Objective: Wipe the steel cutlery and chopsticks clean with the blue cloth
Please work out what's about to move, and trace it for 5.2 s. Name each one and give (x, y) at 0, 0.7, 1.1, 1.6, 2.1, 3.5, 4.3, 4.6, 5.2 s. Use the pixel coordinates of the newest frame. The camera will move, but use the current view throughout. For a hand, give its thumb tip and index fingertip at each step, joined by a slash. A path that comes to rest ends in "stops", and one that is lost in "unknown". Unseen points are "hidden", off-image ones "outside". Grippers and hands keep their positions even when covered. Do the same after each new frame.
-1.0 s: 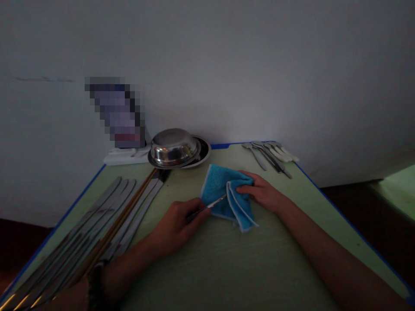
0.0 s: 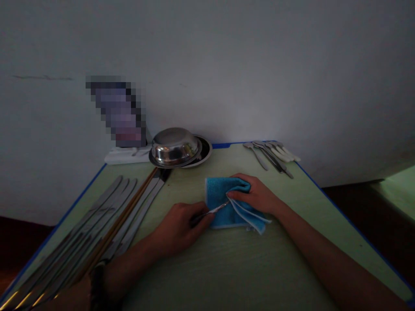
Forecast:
right hand: (229, 195)/(228, 188) (240, 194)/(227, 182) (230, 198)/(227, 185) (235, 197)/(226, 185) (234, 198)/(226, 185) (231, 197)/(233, 190) (234, 189)/(232, 188) (232, 193)/(235, 192) (233, 195)/(231, 190)

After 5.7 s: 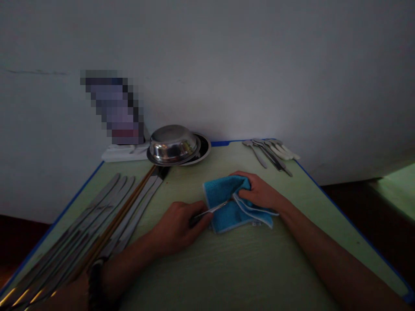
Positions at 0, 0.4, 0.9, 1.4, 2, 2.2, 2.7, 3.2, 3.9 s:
right hand: (241, 194)/(227, 184) (239, 194)/(227, 185) (238, 194)/(227, 184) (238, 194)/(227, 184) (241, 188)/(228, 177) (240, 188)/(228, 176) (229, 191)/(229, 174) (234, 188)/(229, 180) (233, 193)/(228, 178)

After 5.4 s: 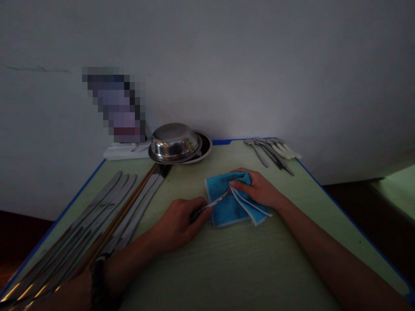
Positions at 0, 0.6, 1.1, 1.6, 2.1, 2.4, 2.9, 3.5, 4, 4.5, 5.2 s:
blue cloth with white edging: (234, 199) (234, 199) (234, 199) (234, 200) (234, 201) (231, 189) (229, 180) (233, 179) (230, 180) (235, 176) (237, 176)
steel spoon: (218, 200) (218, 200) (218, 200) (218, 201) (219, 203) (219, 193) (221, 198) (227, 190) (226, 188) (229, 190) (232, 187)
left hand: (211, 211)/(203, 222) (212, 212)/(203, 223) (212, 211)/(204, 223) (212, 212)/(204, 222) (213, 213)/(205, 223) (210, 204)/(205, 216) (212, 214)/(205, 226) (210, 212)/(199, 228) (210, 211)/(199, 228) (204, 218)/(206, 228) (209, 213)/(218, 202)
right hand: (233, 183)/(229, 181) (232, 184)/(229, 182) (233, 182)/(229, 182) (229, 187)/(229, 180) (232, 188)/(228, 180) (233, 178)/(231, 179) (244, 166)/(242, 180) (242, 166)/(240, 172) (239, 168)/(237, 173) (246, 163)/(242, 170) (247, 163)/(244, 171)

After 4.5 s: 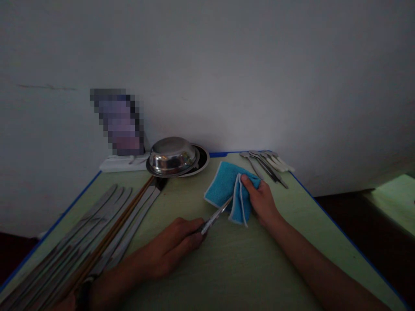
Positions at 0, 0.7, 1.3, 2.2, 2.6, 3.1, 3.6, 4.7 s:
blue cloth with white edging: (231, 190) (234, 190) (232, 192) (230, 199) (232, 199) (231, 203) stops
steel spoon: (226, 205) (229, 202) (230, 200) (228, 210) (227, 207) (227, 213) (227, 213) (225, 211)
left hand: (201, 235)/(202, 245) (206, 229)/(214, 217) (210, 228)/(206, 206) (213, 246)/(221, 221) (215, 244)/(224, 221) (217, 256)/(229, 230) (217, 254)/(229, 233) (212, 247)/(228, 236)
right hand: (242, 177)/(239, 184) (243, 178)/(241, 185) (241, 178)/(237, 183) (233, 188)/(233, 186) (233, 187)/(233, 185) (231, 190)/(231, 188) stops

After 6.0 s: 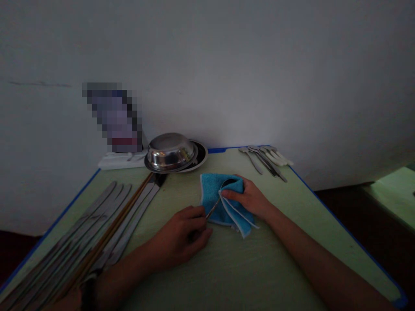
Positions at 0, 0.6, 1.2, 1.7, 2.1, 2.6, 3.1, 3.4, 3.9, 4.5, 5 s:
blue cloth with white edging: (226, 201) (226, 201) (226, 200) (226, 200) (226, 201) (227, 202) (227, 201) (227, 191) (223, 189) (231, 185) (234, 182)
steel spoon: (216, 204) (215, 204) (215, 203) (216, 205) (217, 207) (218, 207) (219, 207) (220, 200) (224, 205) (224, 194) (227, 190)
left hand: (209, 231)/(201, 243) (206, 228)/(198, 239) (203, 227)/(212, 207) (204, 227)/(220, 203) (208, 225)/(220, 205) (208, 226)/(221, 208) (208, 227)/(221, 208) (208, 220)/(214, 208) (213, 234)/(207, 238) (200, 213)/(193, 230) (202, 212)/(199, 223)
right hand: (223, 192)/(225, 187) (226, 186)/(228, 190) (226, 184)/(225, 187) (227, 184)/(227, 188) (223, 193)/(225, 186) (229, 193)/(227, 188) (225, 191)/(226, 189) (232, 179)/(231, 182) (234, 175)/(233, 181) (240, 172)/(237, 175) (243, 170)/(239, 173)

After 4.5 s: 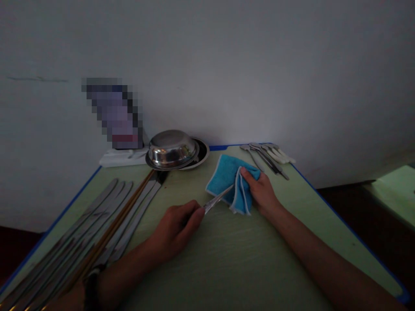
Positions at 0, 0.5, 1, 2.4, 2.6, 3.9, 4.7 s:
blue cloth with white edging: (233, 182) (236, 180) (236, 179) (221, 189) (220, 191) (233, 187) (231, 197)
steel spoon: (226, 191) (229, 188) (232, 194) (225, 189) (225, 191) (222, 194) (220, 201)
left hand: (203, 211)/(196, 227) (204, 209)/(201, 220) (212, 223)/(210, 230) (208, 213)/(207, 220) (209, 212)/(210, 221) (208, 211)/(200, 228) (208, 217)/(202, 233)
right hand: (243, 170)/(239, 173) (245, 167)/(241, 170) (245, 167)/(241, 171) (232, 176)/(231, 182) (231, 177)/(230, 182) (237, 174)/(238, 172) (234, 177)/(235, 185)

